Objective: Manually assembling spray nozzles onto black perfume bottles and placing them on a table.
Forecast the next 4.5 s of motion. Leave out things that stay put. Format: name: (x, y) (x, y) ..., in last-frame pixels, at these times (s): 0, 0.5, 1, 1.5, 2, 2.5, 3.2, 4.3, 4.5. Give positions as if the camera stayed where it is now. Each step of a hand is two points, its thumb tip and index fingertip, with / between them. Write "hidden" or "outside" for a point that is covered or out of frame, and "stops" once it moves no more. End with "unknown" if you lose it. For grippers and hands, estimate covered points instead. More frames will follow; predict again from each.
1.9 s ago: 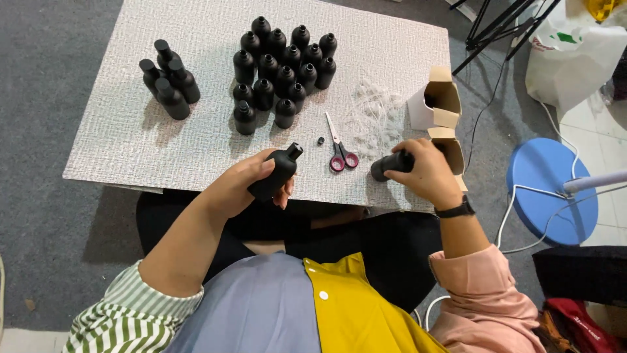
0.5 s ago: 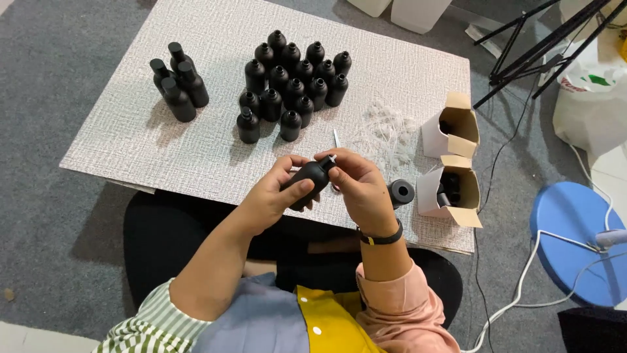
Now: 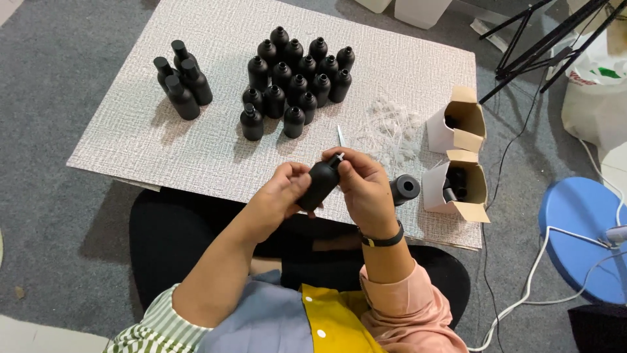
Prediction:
matte black perfume bottle: (319, 183) (311, 182) (311, 190) (310, 184) (313, 186) (304, 184) (313, 183) (303, 185) (301, 186)
left hand: (306, 174)/(309, 171) (315, 205)/(306, 177) (323, 218)/(306, 185) (313, 206)/(303, 182) (306, 192)/(300, 173) (308, 203)/(294, 180) (310, 162)/(312, 153) (301, 165)/(303, 160) (292, 160)/(300, 158)
right hand: (342, 161)/(329, 152) (336, 163)/(327, 151) (329, 170)/(321, 163) (340, 169)/(322, 159) (337, 176)/(326, 163) (334, 178)/(322, 159) (332, 171)/(321, 158) (308, 192)/(302, 169) (318, 181)/(296, 169)

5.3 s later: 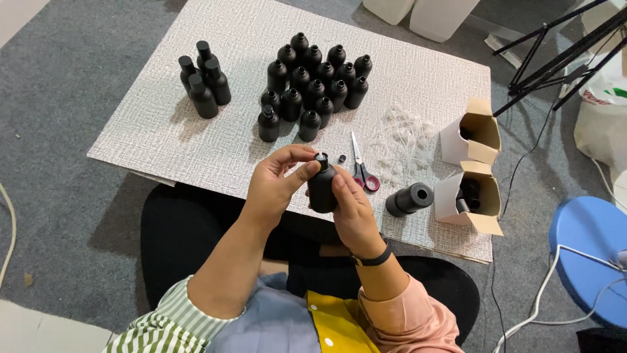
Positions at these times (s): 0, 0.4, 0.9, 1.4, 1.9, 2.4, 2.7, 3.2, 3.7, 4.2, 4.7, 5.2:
matte black perfume bottle: (322, 185) (329, 171) (324, 175) (322, 175) (320, 168) (332, 178) (336, 177) (326, 178) (322, 174) (317, 175) (319, 171) (316, 168)
left hand: (320, 165)/(317, 159) (332, 178)/(326, 157) (326, 185)/(323, 169) (333, 195)/(321, 167) (323, 176)/(311, 166) (330, 161)/(330, 152) (337, 166)/(331, 154) (337, 155)/(339, 149) (334, 153)/(336, 149) (326, 145)/(325, 142) (319, 143)/(325, 143) (316, 141)/(322, 143)
right hand: (342, 178)/(320, 168) (351, 170)/(339, 155) (348, 166)/(338, 152) (349, 166)/(336, 158) (328, 172)/(327, 143) (315, 183)/(334, 158) (314, 183)/(334, 158) (329, 180)/(337, 159) (316, 184)/(332, 160) (322, 184)/(323, 160) (336, 173)/(321, 159) (315, 182)/(316, 159)

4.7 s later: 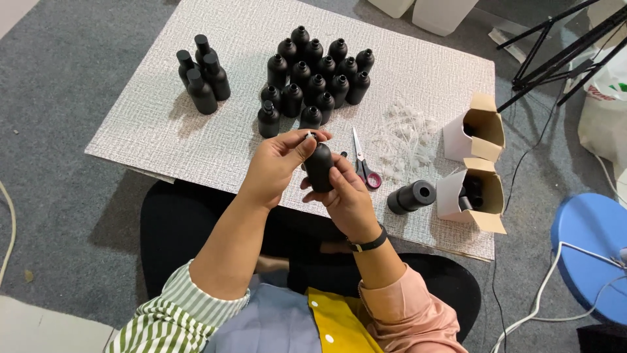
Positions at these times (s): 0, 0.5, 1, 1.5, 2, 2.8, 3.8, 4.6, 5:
matte black perfume bottle: (318, 167) (315, 164) (314, 166) (310, 167) (308, 167) (309, 168) (302, 173) (306, 164) (284, 158)
left hand: (318, 138)/(325, 139) (315, 136)/(322, 139) (313, 138)/(320, 142) (308, 136)/(315, 140) (305, 139)/(309, 141) (306, 143)/(311, 144) (312, 147)/(315, 143) (319, 166)/(323, 146) (298, 155)/(298, 149)
right hand: (336, 169)/(320, 155) (314, 178)/(316, 155) (336, 169)/(315, 154) (325, 174)/(309, 161) (302, 180)/(306, 161) (302, 183)/(308, 161) (308, 184)/(302, 160) (322, 174)/(320, 165) (340, 164)/(337, 150)

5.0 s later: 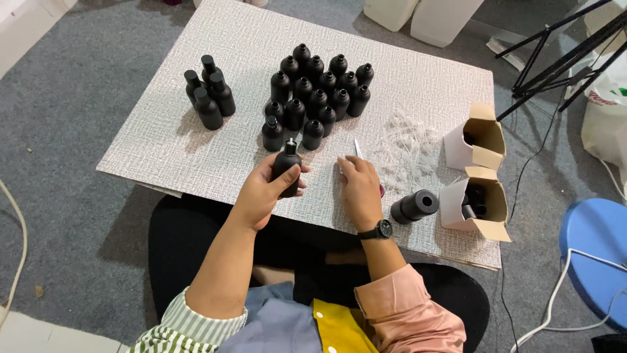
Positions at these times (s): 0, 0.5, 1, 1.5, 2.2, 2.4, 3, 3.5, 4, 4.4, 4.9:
matte black perfume bottle: (286, 170) (291, 173) (292, 177) (290, 180) (298, 180) (299, 181) (299, 180) (298, 182) (294, 185) (293, 187) (293, 191)
small black spray nozzle cap: (343, 164) (345, 160) (359, 162) (363, 167) (351, 170) (347, 173) (340, 176) (337, 179) (333, 183) (330, 184) (328, 193)
left hand: (299, 166)/(299, 160) (299, 172)/(293, 160) (294, 172)/(292, 164) (293, 174)/(291, 169) (308, 192)/(306, 171) (312, 195)/(308, 168) (318, 194)/(311, 169) (317, 196)/(310, 170) (313, 196)/(306, 176) (313, 196)/(306, 179) (309, 201)/(304, 186)
right hand: (341, 174)/(338, 160) (351, 165)/(347, 150) (369, 163)/(362, 149) (373, 164)/(361, 160) (361, 174)/(355, 160) (357, 175)/(352, 164) (347, 178)/(347, 170) (340, 180)/(342, 175) (334, 182)/(337, 178) (334, 182)/(335, 179) (328, 192)/(332, 193)

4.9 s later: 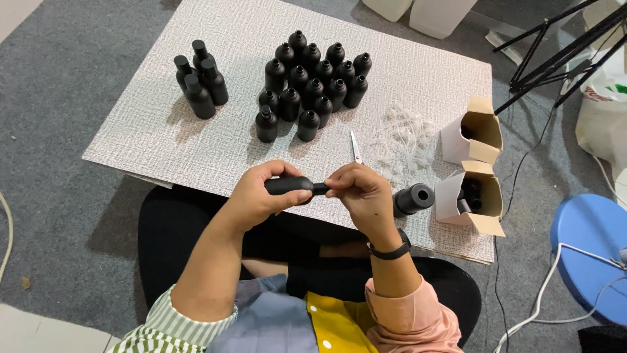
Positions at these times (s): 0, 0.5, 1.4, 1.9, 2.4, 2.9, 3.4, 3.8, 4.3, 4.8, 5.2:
matte black perfume bottle: (291, 186) (285, 204) (285, 203) (309, 179) (319, 178) (342, 192) (342, 192) (334, 196) (332, 206) stops
small black spray nozzle cap: (326, 188) (319, 220) (319, 217) (336, 156) (336, 150) (351, 154) (345, 163) (336, 164) (337, 173) (339, 172) (337, 166)
left hand: (307, 196)/(302, 181) (299, 225)/(298, 203) (298, 225)/(296, 202) (303, 165)/(309, 160) (312, 169)/(308, 162) (340, 199)/(327, 139) (343, 185)/(342, 161) (334, 166)/(333, 160) (337, 170)/(335, 167) (335, 179)/(333, 164) (331, 175)/(332, 165)
right hand: (326, 187)/(330, 189) (316, 222)/(323, 217) (318, 213)/(321, 211) (337, 179)/(348, 144) (329, 186)/(333, 154) (363, 184)/(355, 142) (325, 193)/(348, 151) (311, 196)/(361, 149) (321, 205)/(337, 159) (330, 202)/(340, 161) (331, 201)/(340, 154)

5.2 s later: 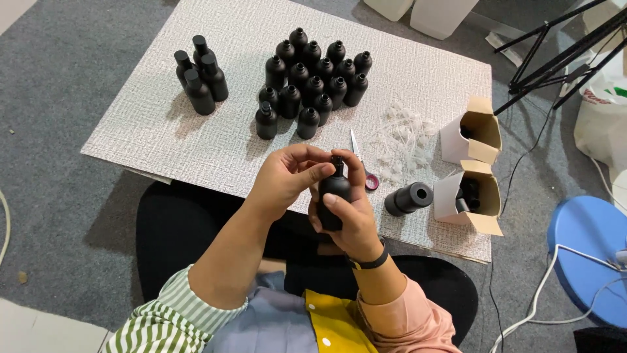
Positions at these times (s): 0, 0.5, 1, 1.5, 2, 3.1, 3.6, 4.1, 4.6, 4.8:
matte black perfume bottle: (334, 199) (330, 199) (332, 165) (332, 160) (336, 158) (341, 160) (339, 163) stops
small black spray nozzle cap: (337, 161) (333, 160) (352, 135) (346, 120) (350, 118) (361, 121) (361, 126) (360, 126) (353, 125) (359, 127)
left hand: (330, 169)/(331, 159) (329, 158)/(333, 161) (339, 183)/(329, 145) (319, 166)/(315, 148) (329, 184)/(327, 153) (323, 180)/(331, 165) (327, 186)/(330, 165) (327, 182)/(333, 169) (315, 164)/(325, 170) (313, 165)/(328, 178)
right hand: (331, 195)/(340, 149) (332, 196)/(346, 141) (346, 181)/(344, 145) (341, 180)/(351, 140) (341, 175)/(356, 136) (361, 169)/(360, 143) (359, 171)/(357, 146) (355, 170)/(356, 146) stops

